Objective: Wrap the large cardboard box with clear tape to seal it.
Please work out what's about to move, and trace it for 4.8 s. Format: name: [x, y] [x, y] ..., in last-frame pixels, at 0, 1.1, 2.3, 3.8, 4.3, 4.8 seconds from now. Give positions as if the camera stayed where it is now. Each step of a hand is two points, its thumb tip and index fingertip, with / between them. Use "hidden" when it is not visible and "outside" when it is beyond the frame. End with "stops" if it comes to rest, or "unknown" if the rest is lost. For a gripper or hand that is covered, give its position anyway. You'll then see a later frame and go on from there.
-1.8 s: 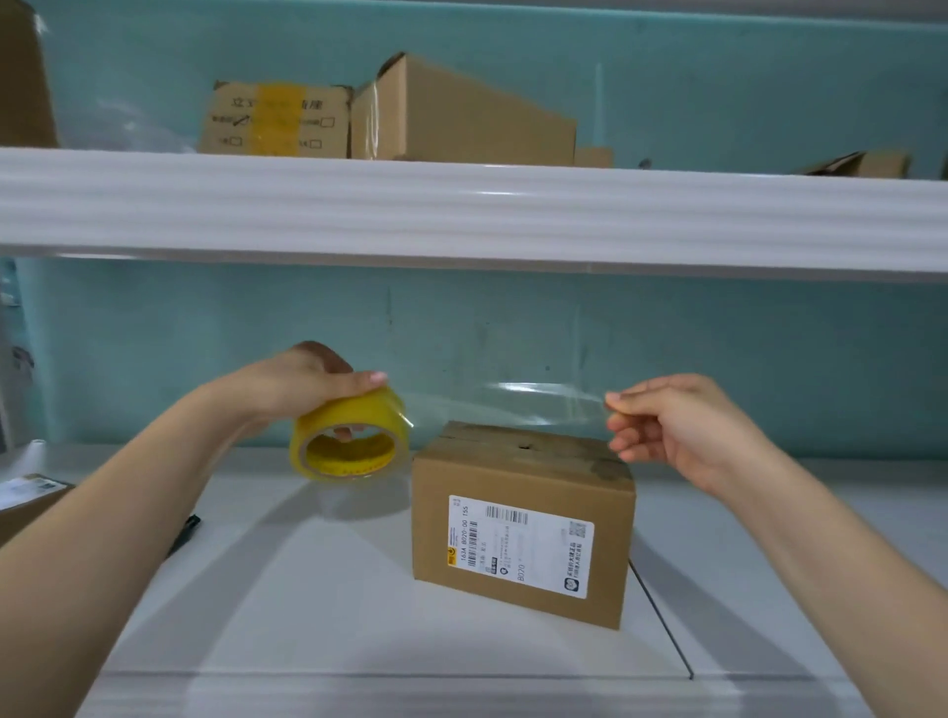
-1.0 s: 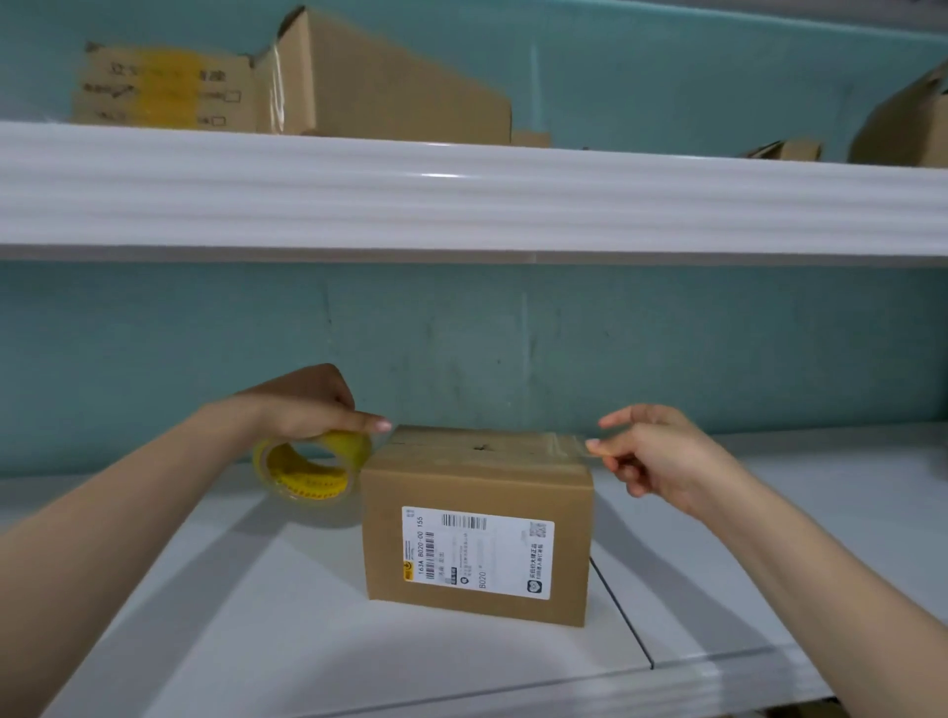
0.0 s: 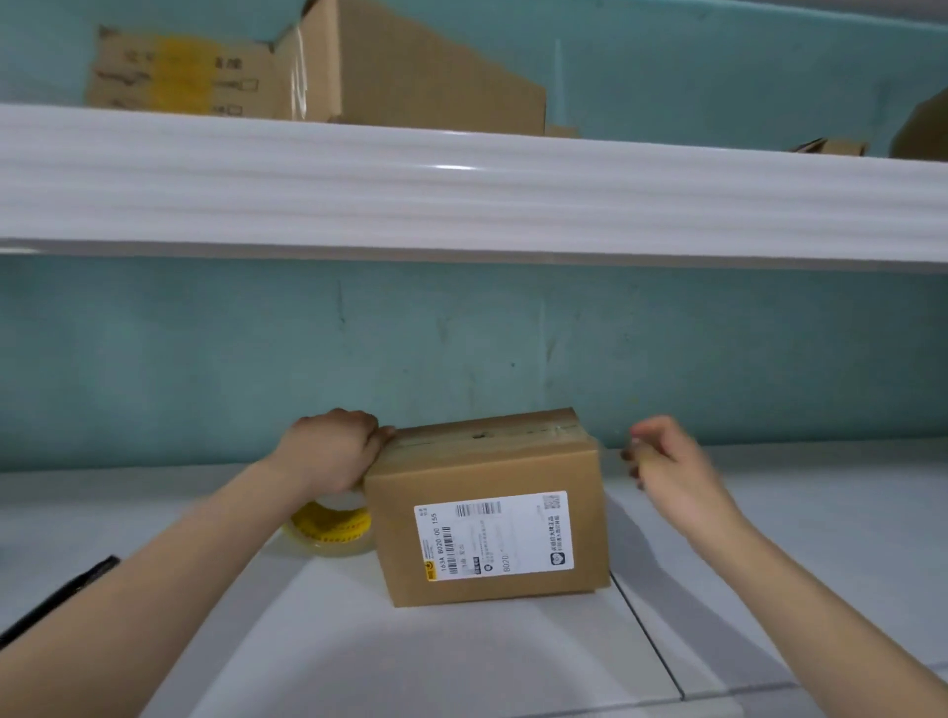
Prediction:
large cardboard box with white shipping label: [487, 511] [532, 543] [502, 495] [506, 535] [510, 532] [554, 499]
yellowish roll of clear tape: [332, 517] [356, 532] [288, 512] [360, 545] [361, 545] [364, 503]
left hand: [393, 417]/[366, 437] [406, 431]/[371, 466] [337, 430]/[266, 462] [425, 460]/[359, 482] [422, 446]/[354, 478] [357, 424]/[341, 473]
right hand: [635, 439]/[624, 428] [450, 477]/[481, 432] [454, 480]/[431, 343] [399, 486]/[425, 382] [437, 503]/[405, 379] [565, 475]/[495, 383]

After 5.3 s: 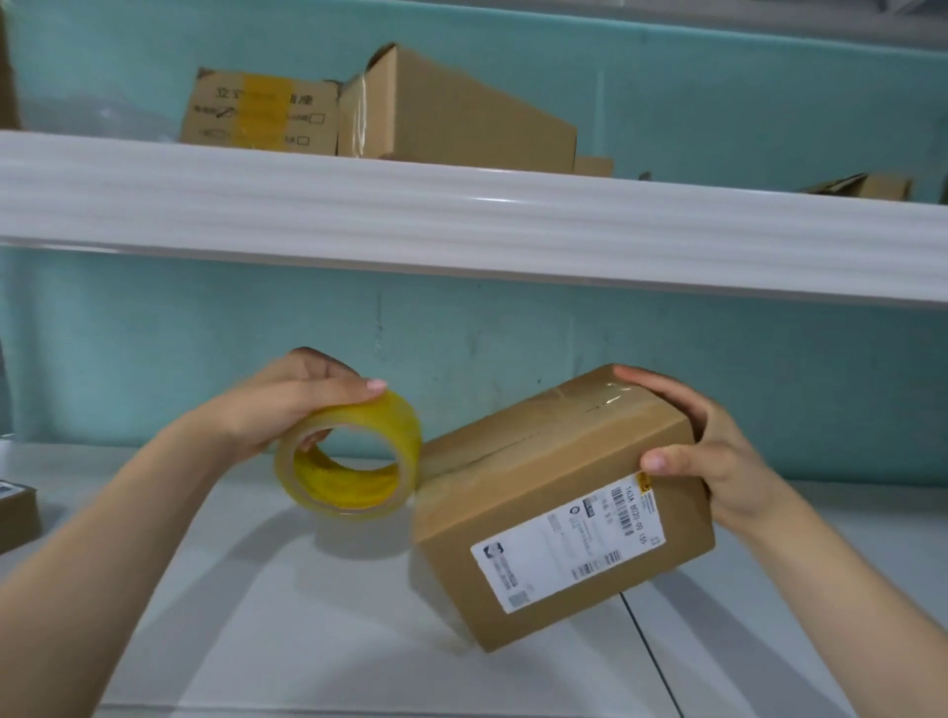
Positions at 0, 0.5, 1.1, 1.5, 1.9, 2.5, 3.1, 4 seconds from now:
large cardboard box with white shipping label: [564, 503] [557, 552] [573, 574] [569, 575] [565, 575] [525, 533] [530, 514] [550, 540]
yellowish roll of clear tape: [350, 454] [325, 556] [372, 579] [368, 582] [364, 583] [330, 512] [300, 540] [407, 547]
left hand: [389, 397]/[332, 418] [404, 503]/[332, 511] [459, 520]/[382, 530] [452, 523]/[379, 529] [443, 526]/[378, 528] [346, 451]/[310, 496] [378, 455]/[302, 484] [434, 467]/[412, 504]
right hand: [647, 479]/[617, 378] [634, 535]/[623, 461] [563, 545]/[562, 458] [409, 594]/[427, 461] [399, 600]/[395, 463] [499, 536]/[459, 381] [583, 469]/[544, 352] [512, 455]/[572, 432]

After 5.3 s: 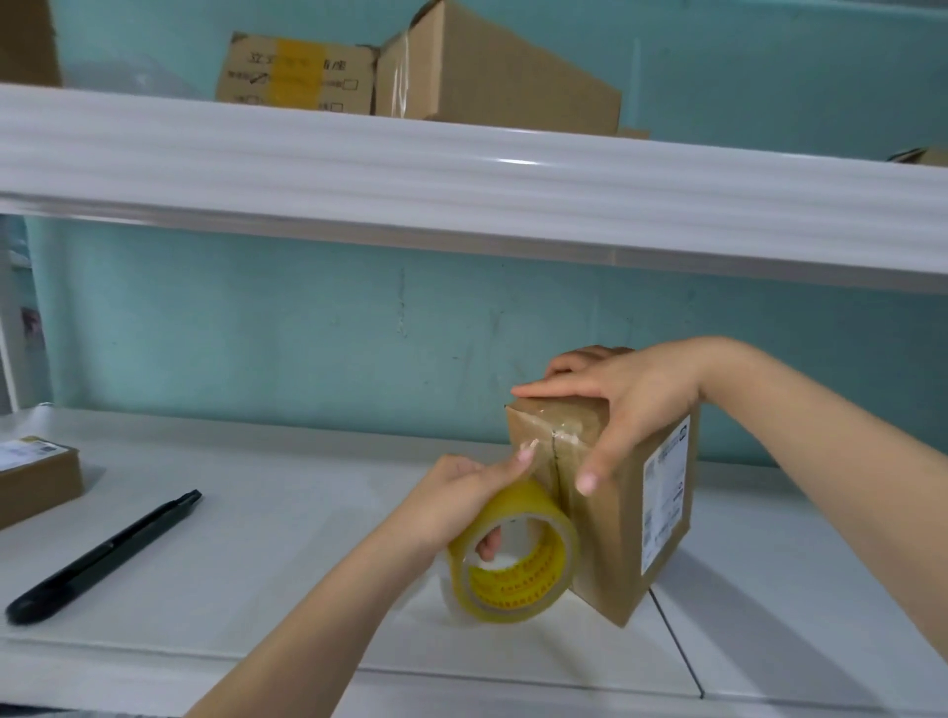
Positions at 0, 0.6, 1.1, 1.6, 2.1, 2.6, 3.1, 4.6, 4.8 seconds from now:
large cardboard box with white shipping label: [610, 489] [623, 491] [559, 469] [546, 486] [560, 520] [569, 538] [550, 513] [565, 530] [565, 530]
yellowish roll of clear tape: [512, 551] [468, 523] [335, 497] [299, 491] [378, 520] [401, 505] [376, 540] [360, 539] [360, 539]
left hand: [536, 454]/[509, 525] [444, 474]/[456, 506] [417, 430]/[342, 457] [406, 443]/[300, 430] [458, 464]/[384, 472] [450, 404]/[433, 461] [412, 465]/[402, 496] [222, 408]/[257, 453] [61, 432]/[118, 457]
right hand: [573, 482]/[510, 392] [630, 493]/[549, 376] [633, 487]/[596, 342] [648, 498]/[623, 396] [673, 548]/[640, 458] [692, 581]/[649, 461] [545, 427]/[602, 441] [447, 422]/[440, 381] [344, 407]/[336, 383]

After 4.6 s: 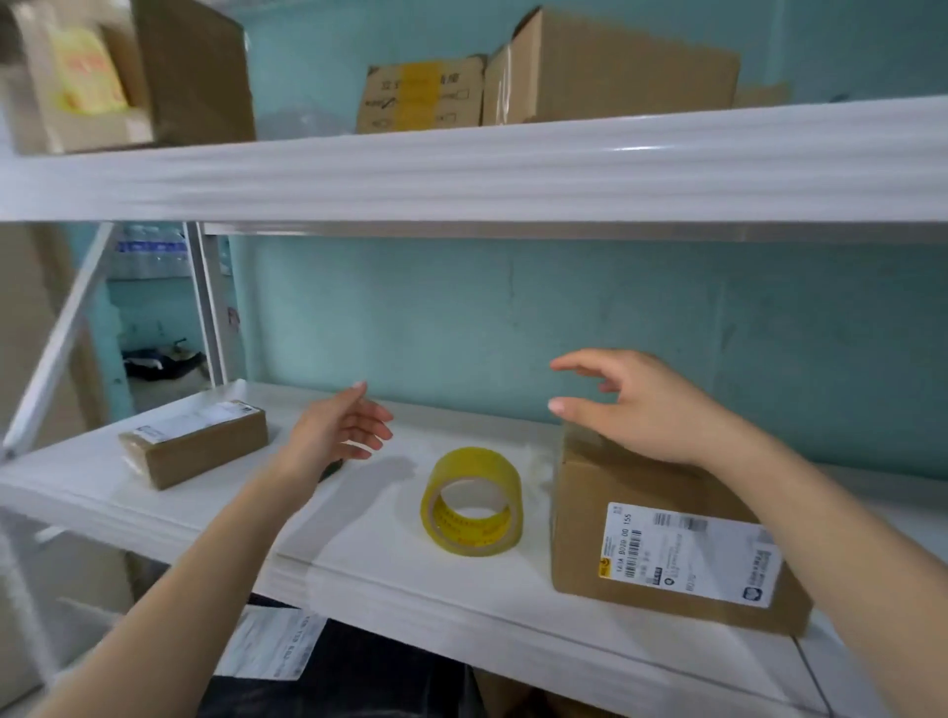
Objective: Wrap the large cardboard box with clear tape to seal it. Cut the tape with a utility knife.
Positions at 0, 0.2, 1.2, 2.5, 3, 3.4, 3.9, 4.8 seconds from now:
yellowish roll of clear tape: [472, 502] [472, 502] [472, 502] [472, 502] [472, 502] [444, 494] [461, 520] [477, 516]
black utility knife: [330, 469] [330, 469] [258, 487] [577, 434] [674, 473] [568, 442] [559, 448] [591, 445]
left hand: [362, 383]/[387, 420] [258, 395]/[292, 416] [274, 446]/[284, 456] [468, 385]/[495, 378] [491, 446]/[487, 415] [538, 503]/[505, 477] [492, 482]/[500, 434] [484, 476]/[495, 461]
right hand: [547, 401]/[542, 363] [456, 383]/[449, 363] [309, 475]/[305, 462] [575, 402]/[583, 399] [639, 431]/[642, 433] [551, 410]/[571, 410] [535, 443]/[548, 443] [556, 456]/[559, 463]

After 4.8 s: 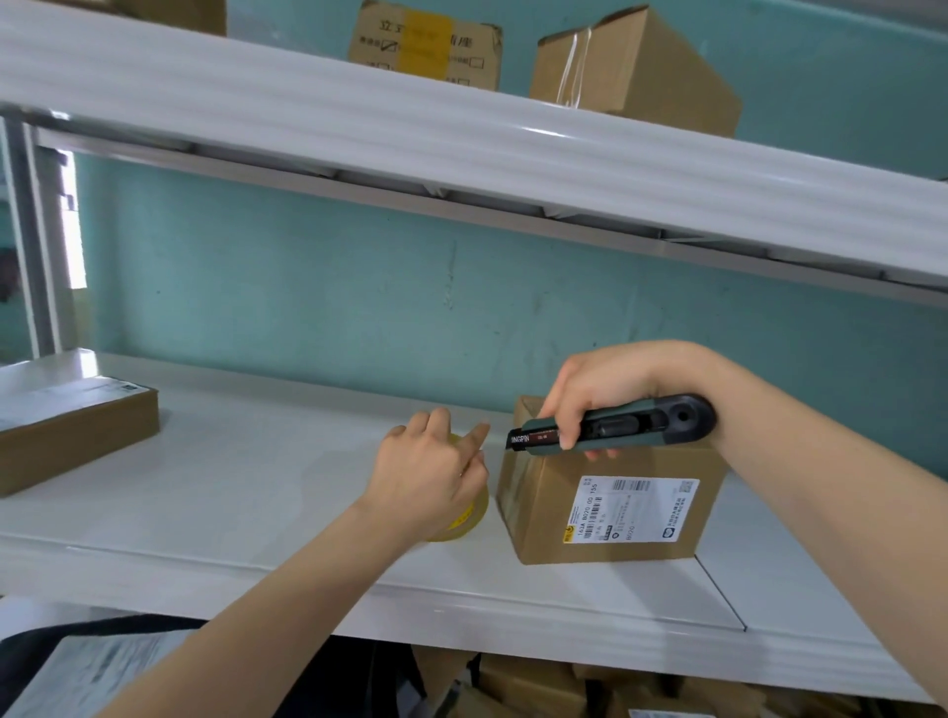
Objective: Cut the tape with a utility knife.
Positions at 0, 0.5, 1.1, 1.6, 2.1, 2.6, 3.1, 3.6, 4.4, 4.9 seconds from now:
yellowish roll of clear tape: [458, 500] [455, 495] [443, 461] [445, 464] [424, 465] [431, 468] [322, 451] [418, 486] [543, 543] [577, 540]
black utility knife: [610, 426] [635, 420] [572, 439] [618, 418] [607, 420] [606, 410] [601, 409] [616, 388] [728, 564] [798, 552]
left hand: [474, 460]/[470, 445] [477, 450]/[475, 422] [459, 466]/[453, 439] [457, 458]/[455, 432] [435, 451]/[431, 427] [439, 455]/[433, 430] [301, 403]/[320, 382] [394, 411]/[441, 412] [532, 445]/[582, 474] [590, 435]/[629, 479]
right hand: [560, 437]/[552, 444] [581, 432]/[551, 436] [517, 447]/[527, 440] [566, 438]/[533, 445] [554, 403]/[557, 416] [582, 392]/[584, 390] [580, 391]/[584, 388] [584, 355]/[584, 357] [684, 532]/[701, 546] [640, 424]/[614, 445]

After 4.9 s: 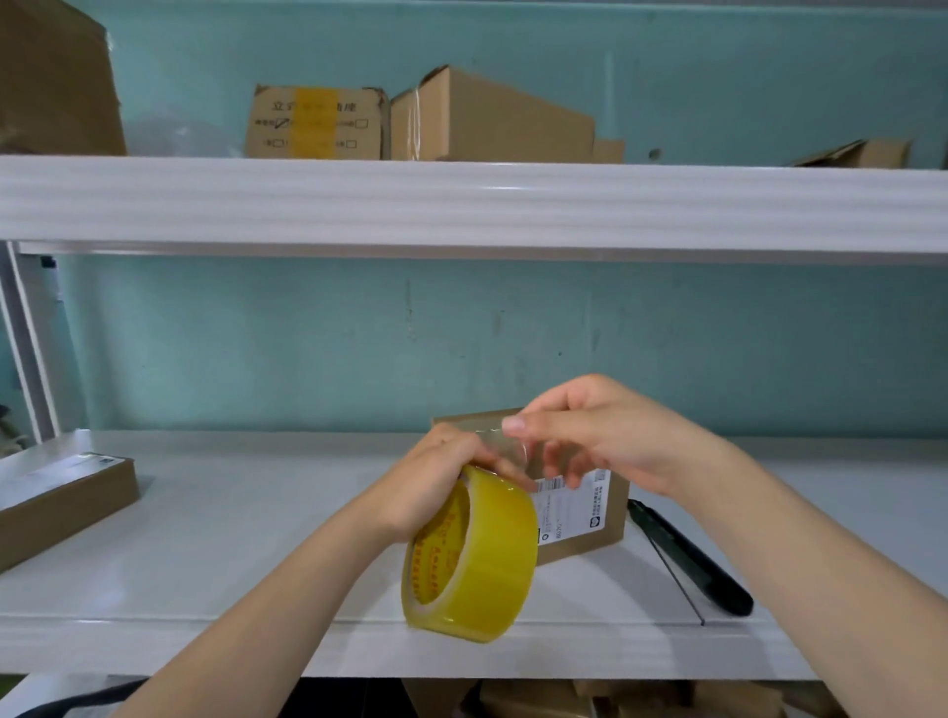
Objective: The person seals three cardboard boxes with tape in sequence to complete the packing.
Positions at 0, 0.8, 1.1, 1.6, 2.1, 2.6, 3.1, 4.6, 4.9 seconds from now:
large cardboard box with white shipping label: [555, 496] [555, 496] [555, 496] [555, 496] [555, 496] [555, 496] [535, 488] [496, 478] [495, 461]
yellowish roll of clear tape: [470, 554] [438, 572] [430, 575] [397, 580] [337, 473] [328, 517] stops
left hand: [493, 449]/[536, 486] [486, 440]/[503, 497] [475, 440]/[484, 495] [434, 464]/[428, 517] [352, 466]/[320, 461] [367, 556]/[348, 510] [471, 442]/[428, 406] [464, 467]/[377, 450] [450, 429]/[446, 411]
right hand: [507, 435]/[508, 456] [490, 463]/[470, 459] [485, 449]/[466, 477] [440, 466]/[429, 458] [480, 413]/[472, 430] [477, 398]/[462, 408] [573, 379]/[567, 388] [537, 440]/[545, 402] [533, 425]/[529, 447]

